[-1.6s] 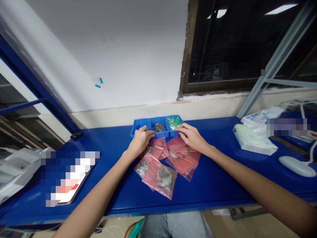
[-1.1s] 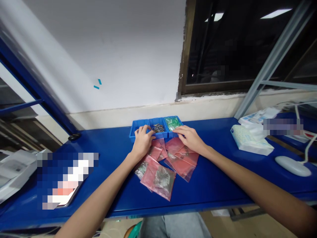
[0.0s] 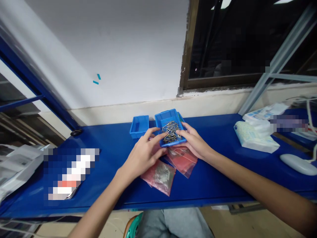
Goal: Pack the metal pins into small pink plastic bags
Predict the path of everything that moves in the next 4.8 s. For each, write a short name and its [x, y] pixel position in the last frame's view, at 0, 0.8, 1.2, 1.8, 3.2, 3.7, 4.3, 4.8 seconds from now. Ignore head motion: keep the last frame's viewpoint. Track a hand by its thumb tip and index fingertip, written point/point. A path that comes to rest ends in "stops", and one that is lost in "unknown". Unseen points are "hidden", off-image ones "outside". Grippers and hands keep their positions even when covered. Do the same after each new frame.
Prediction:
blue plastic bin: [170, 128] [160, 136] [159, 137] [165, 130] [158, 115] [157, 121] [156, 123] [159, 124]
pile of metal pins: [171, 132] [162, 150] [163, 157] stops
left hand: [165, 149]/[169, 135] [167, 163]/[159, 148] [166, 163]/[159, 148] [168, 163]/[154, 145] [153, 127]/[153, 125] [151, 133]/[151, 124] [151, 131]/[154, 129] [151, 130]/[154, 130]
right hand: [177, 129]/[174, 121] [169, 148]/[167, 126] [168, 150]/[161, 132] [177, 141]/[169, 125] [164, 114]/[165, 113] [165, 119]/[166, 115] [162, 122]/[160, 123] [184, 120]/[183, 123]

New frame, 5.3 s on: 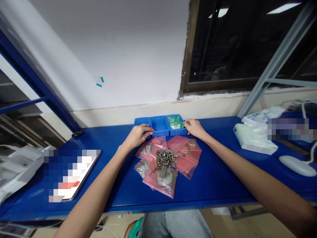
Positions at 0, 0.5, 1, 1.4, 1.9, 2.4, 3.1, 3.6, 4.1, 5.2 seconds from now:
blue plastic bin: [176, 124] [181, 120] [166, 125] [175, 126] [172, 131] [172, 132] [183, 124] [177, 125] [168, 129] [180, 125]
bunch of small green bags: [175, 122] [181, 118] [167, 125] [173, 127] [173, 134] [169, 134] [181, 127] [173, 136] [165, 146] [168, 148]
left hand: [153, 132]/[155, 132] [155, 127]/[157, 122] [163, 122]/[158, 114] [167, 126]/[156, 111] [176, 145]/[173, 118] [169, 133]/[169, 123] [166, 143]/[161, 130] [179, 151]/[160, 122] [168, 152]/[157, 132] [183, 157]/[179, 139]
right hand: [185, 124]/[183, 127] [191, 120]/[191, 124] [181, 125]/[181, 127] [178, 119]/[178, 113] [174, 126]/[180, 113] [176, 125]/[175, 111] [184, 119]/[182, 105] [175, 133]/[167, 116] [173, 140]/[157, 128] [184, 140]/[182, 120]

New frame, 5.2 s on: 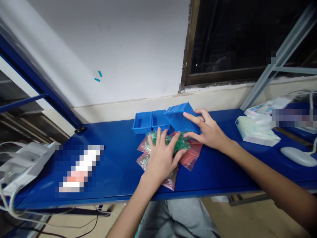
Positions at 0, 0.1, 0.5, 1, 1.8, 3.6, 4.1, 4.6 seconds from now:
blue plastic bin: [182, 118] [182, 117] [183, 109] [179, 114] [177, 117] stops
bunch of small green bags: [169, 141] [170, 140] [170, 139] [168, 140] [167, 147] stops
left hand: [184, 150]/[180, 132] [185, 149]/[183, 134] [188, 148]/[184, 140] [188, 149]/[184, 138] [153, 126]/[156, 125] [128, 161]/[129, 152] unknown
right hand: [186, 134]/[183, 113] [186, 131]/[184, 112] [188, 116]/[186, 99] unknown

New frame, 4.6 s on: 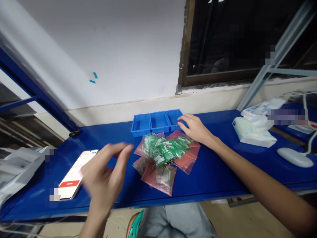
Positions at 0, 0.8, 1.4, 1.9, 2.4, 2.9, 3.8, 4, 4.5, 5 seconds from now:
single small green bag: hidden hidden hidden [163, 138] [165, 134] [167, 127] [165, 127] [158, 124] [156, 124] [174, 120]
right hand: [179, 124]/[176, 123] [175, 142]/[169, 140] [175, 159]/[166, 143] [172, 146]/[167, 137] [168, 141]/[164, 133] [172, 130]/[175, 136] [171, 134]/[168, 119] [170, 136]/[167, 121] [172, 134]/[167, 123] [178, 124]/[174, 116]

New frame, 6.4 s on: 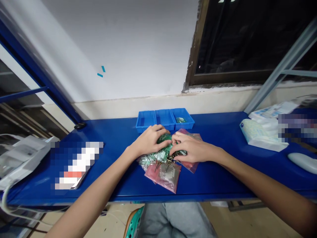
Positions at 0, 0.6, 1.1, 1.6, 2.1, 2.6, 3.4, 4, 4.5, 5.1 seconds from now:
single metal pin: hidden [171, 138] [172, 133] [173, 134] [173, 136] [171, 136] [172, 134] [171, 134] [168, 129] [166, 124]
left hand: [170, 142]/[172, 135] [168, 138]/[170, 137] [171, 136]/[170, 136] [169, 135]/[171, 133] [172, 136]/[172, 136] [170, 134]/[175, 129] [169, 136]/[170, 137] [169, 136]/[172, 132] [161, 129]/[165, 125] [165, 134]/[168, 133]
right hand: [174, 158]/[173, 157] [174, 139]/[173, 140] [177, 133]/[175, 135] [176, 136]/[176, 139] [174, 136]/[173, 139] [174, 136]/[174, 140] [175, 132]/[174, 134] [176, 135]/[172, 136] [175, 121]/[173, 121] [172, 153]/[174, 154]

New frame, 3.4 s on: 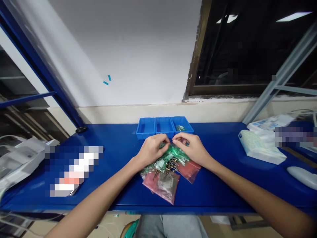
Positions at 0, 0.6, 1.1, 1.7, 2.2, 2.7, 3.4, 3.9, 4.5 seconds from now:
single metal pin: [171, 142] [171, 142] [168, 137] [165, 131] stops
left hand: [169, 144]/[169, 145] [169, 143]/[172, 140] [161, 137]/[165, 133] [165, 142]/[167, 141] [165, 141]/[167, 141] [165, 142]/[167, 142] [165, 142]/[168, 141] [164, 142]/[167, 141] [167, 141]/[167, 138]
right hand: [175, 140]/[173, 142] [176, 143]/[171, 144] [175, 129]/[172, 129] [171, 161]/[173, 162] [171, 164]/[174, 166] [171, 163]/[173, 165] [168, 164]/[172, 166] [172, 152]/[172, 157] [176, 140]/[168, 139]

